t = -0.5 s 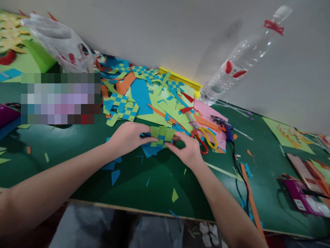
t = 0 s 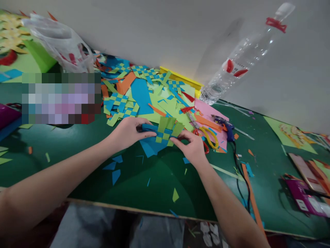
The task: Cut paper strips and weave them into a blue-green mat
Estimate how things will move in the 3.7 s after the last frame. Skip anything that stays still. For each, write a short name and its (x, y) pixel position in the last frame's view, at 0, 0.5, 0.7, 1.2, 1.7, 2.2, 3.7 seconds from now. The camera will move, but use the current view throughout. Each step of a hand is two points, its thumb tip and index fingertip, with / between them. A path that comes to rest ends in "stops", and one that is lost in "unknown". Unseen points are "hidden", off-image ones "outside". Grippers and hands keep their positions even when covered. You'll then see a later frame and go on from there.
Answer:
blue-green woven paper mat: (165, 131) (168, 135) (168, 137) (167, 137) (167, 131) (164, 131) (162, 136)
right hand: (171, 138)/(174, 140) (171, 141)/(171, 135) (175, 136)/(174, 135) (177, 135)/(176, 135) (179, 133)/(180, 136) (176, 137)/(176, 127) (171, 140)/(170, 138)

